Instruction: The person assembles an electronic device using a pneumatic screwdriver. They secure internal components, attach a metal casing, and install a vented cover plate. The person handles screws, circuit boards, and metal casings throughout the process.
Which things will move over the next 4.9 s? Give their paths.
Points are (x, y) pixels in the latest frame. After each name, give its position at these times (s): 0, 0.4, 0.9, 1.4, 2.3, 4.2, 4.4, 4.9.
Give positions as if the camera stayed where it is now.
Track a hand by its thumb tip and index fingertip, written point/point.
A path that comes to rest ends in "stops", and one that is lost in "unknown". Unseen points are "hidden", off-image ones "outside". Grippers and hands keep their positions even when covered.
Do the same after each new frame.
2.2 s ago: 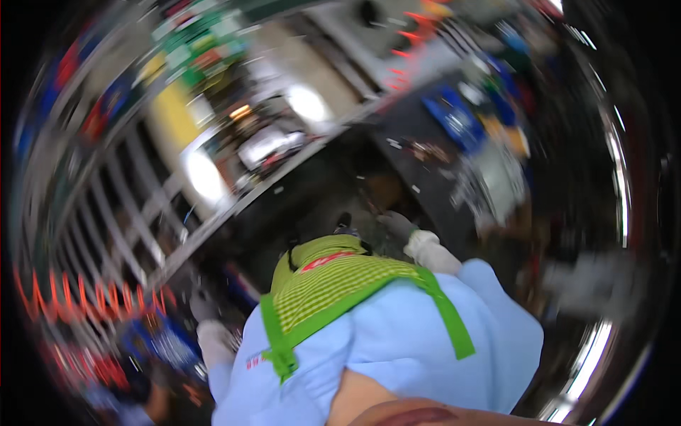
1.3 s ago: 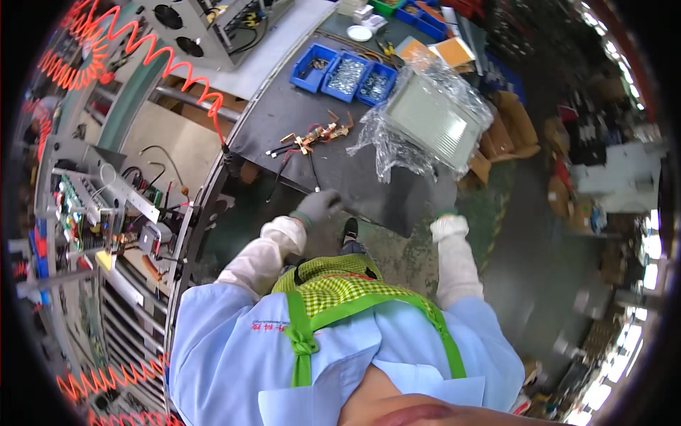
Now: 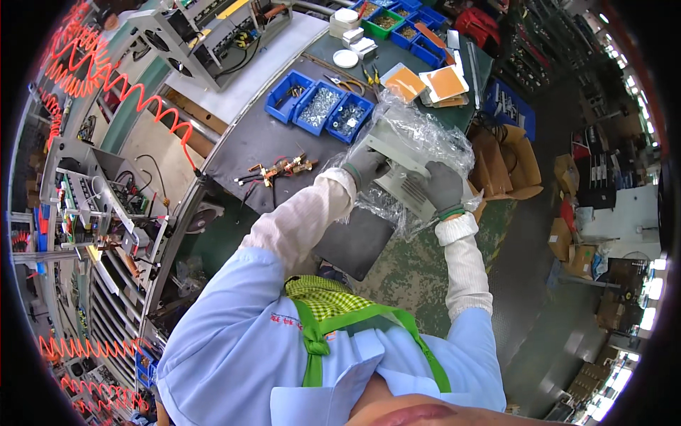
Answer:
gray vented metal cover plate: (402, 152) (426, 119) (428, 153) (425, 147) (473, 162) (289, 246) (263, 250) (201, 205)
clear plastic wrap: (424, 144) (421, 155) (410, 168) (418, 174) (421, 175) (400, 150) (400, 150) (414, 139)
left hand: (389, 160)/(391, 154) (390, 155)/(387, 149) (392, 126)/(395, 111) (383, 114)/(380, 119) (422, 114)/(426, 96) (273, 170)/(320, 195) (224, 222)/(266, 223) (178, 254)/(182, 244)
right hand: (409, 174)/(424, 171) (441, 133)/(452, 132) (455, 150)/(465, 135) (443, 184)/(452, 166) (514, 167)/(516, 152) (347, 312)/(339, 295) (286, 313)/(270, 304) (410, 167)/(437, 135)

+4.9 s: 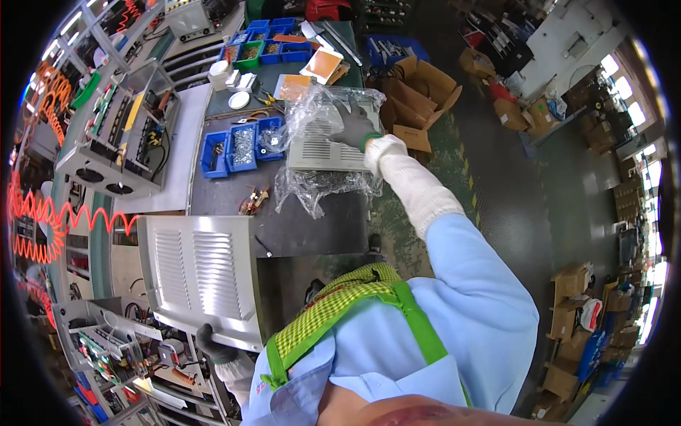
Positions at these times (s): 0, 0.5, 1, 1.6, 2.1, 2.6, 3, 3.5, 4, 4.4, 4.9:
gray vented metal cover plate: (200, 277) (262, 239) (299, 211) (283, 262) (261, 320) (251, 317) (251, 303) (245, 328) (238, 328) (241, 327) (222, 345)
clear plastic wrap: (317, 115) (352, 96) (390, 103) hidden hidden hidden hidden hidden hidden hidden hidden
metal device chassis with green circuit board: (122, 351) (122, 351) (122, 351) (122, 351) (122, 351) (122, 351) (147, 339) (155, 332) (159, 321) (139, 304) (139, 304)
left hand: (208, 330)/(206, 321) (265, 287)/(260, 282) (302, 237)/(295, 238) (287, 303)/(285, 290) (295, 330)/(291, 320) (269, 376)/(265, 375) (204, 342)/(204, 346) (203, 358)/(203, 360) (198, 355)/(202, 353) (190, 371)/(181, 379) (214, 376)/(216, 370)
right hand: (332, 138)/(334, 102) (379, 135)/(379, 135) (398, 106)/(402, 104) (410, 205)/(408, 205) (292, 273)/(286, 282) (260, 256)/(259, 262) (252, 253)/(253, 254) (233, 281)/(237, 287) (222, 286)/(228, 289) (225, 283)/(228, 286) (211, 295)/(213, 298)

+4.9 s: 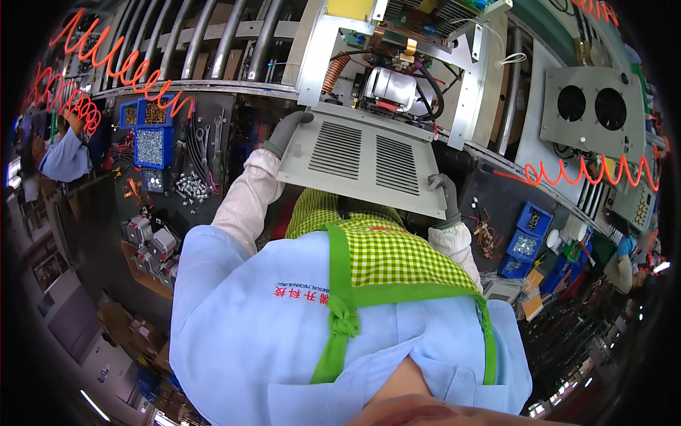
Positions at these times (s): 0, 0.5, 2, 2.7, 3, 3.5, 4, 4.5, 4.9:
gray vented metal cover plate: (365, 160) (382, 132) (396, 120) (410, 154) (406, 160) (392, 159) (394, 167) (407, 179) (403, 154)
left hand: (310, 115)/(318, 118) (332, 112)/(332, 104) (324, 91)/(335, 87) unknown
right hand: (435, 180)/(430, 180) (403, 170)/(399, 156) (361, 137)/(363, 131) (353, 147)/(359, 144) (311, 84)/(317, 83) (333, 106)/(338, 108) (339, 148)/(342, 151) (340, 162)/(343, 166) (326, 163)/(329, 167)

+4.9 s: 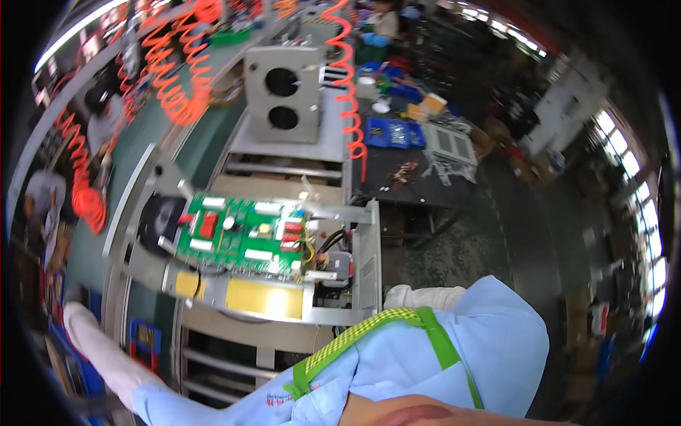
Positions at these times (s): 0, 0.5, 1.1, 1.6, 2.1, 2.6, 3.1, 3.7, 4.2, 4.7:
gray vented metal cover plate: (368, 256) (365, 260) (367, 268) (352, 290) (335, 306) (346, 295) (350, 284) (324, 281) (337, 263) (368, 279)
pneumatic screwdriver with orange coiled hose: hidden hidden hidden hidden hidden hidden (424, 233) (392, 260) (369, 256) (361, 255)
left hand: (80, 282)/(72, 281) (80, 285)/(75, 288) (99, 332)/(94, 324) (375, 335)/(377, 338) (356, 288)/(353, 289) (358, 284)/(362, 284) (360, 267)/(365, 265) (344, 285)/(329, 281) (347, 273)/(336, 266) (369, 258)/(361, 252)
right hand: (389, 310)/(390, 308) (387, 320)/(385, 318) (386, 311)/(384, 313) (362, 280)/(354, 280) (364, 273)/(359, 271) (361, 230)/(364, 232) (453, 232)/(438, 228) (413, 261)/(400, 253) (387, 265)/(376, 253) (373, 265)/(367, 254)

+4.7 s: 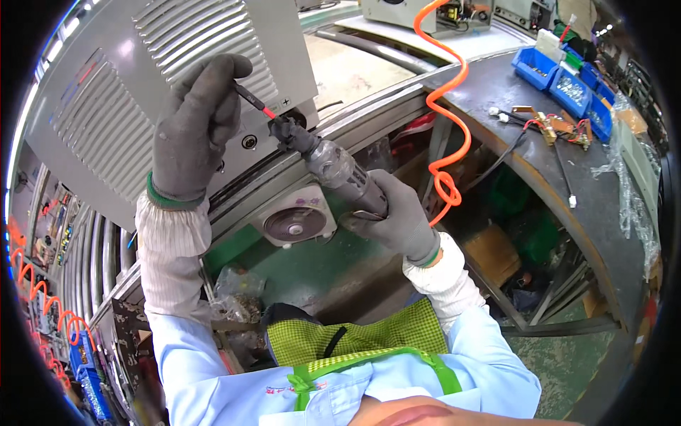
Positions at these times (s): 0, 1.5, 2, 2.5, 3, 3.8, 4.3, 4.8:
gray vented metal cover plate: (154, 101) (188, 89) (168, 97) (147, 92) (145, 100) (155, 92) (146, 191) (146, 191)
pneumatic screwdriver with orange coiled hose: (335, 168) (328, 168) (331, 161) (327, 160) (324, 166) (333, 160) (340, 175) (286, 254)
left hand: (218, 63)/(249, 70) (201, 87)/(207, 41) (159, 123)/(146, 86) (72, 170)/(86, 150) (73, 169)/(86, 151) (73, 170)/(80, 152) (248, 283)/(245, 273) (257, 280)/(253, 269)
right hand: (348, 221)/(358, 185) (327, 206)/(343, 188) (329, 202)/(341, 183) (326, 197)/(338, 178) (322, 199)/(332, 187) (324, 194)/(337, 183) (326, 208)/(338, 188) (307, 265)/(309, 234)

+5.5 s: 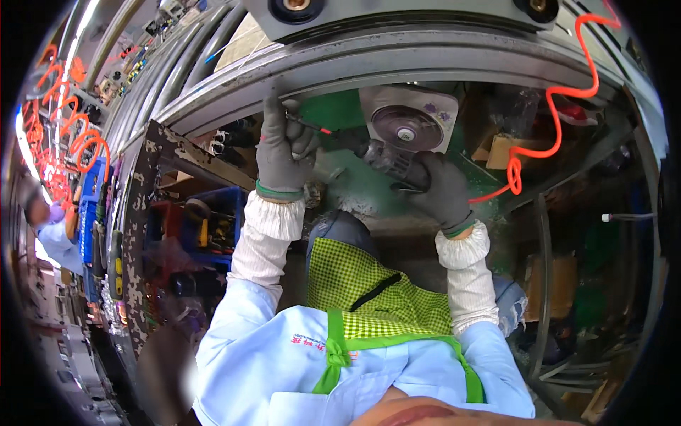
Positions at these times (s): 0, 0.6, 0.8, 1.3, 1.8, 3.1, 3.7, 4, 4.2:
gray vented metal cover plate: (404, 13) (404, 13) (404, 13) (404, 13) outside outside outside stops
pneumatic screwdriver with orange coiled hose: (381, 157) (344, 166) (328, 168) (321, 147) (313, 106) (299, 94) (306, 89) (307, 92) (316, 88)
left hand: (266, 101)/(293, 107) (230, 106)/(257, 111) (203, 93)/(233, 92) (190, 39)/(225, 33) outside outside (114, 54)/(183, 10) (292, 175)/(305, 177) (316, 176)/(320, 171)
right hand: (398, 190)/(417, 159) (370, 206)/(389, 169) (349, 216)/(367, 173) (333, 204)/(353, 169) (315, 167)/(338, 138) (294, 145)/(309, 112) (295, 139)/(316, 111) (295, 143)/(320, 116) (311, 139)/(338, 109)

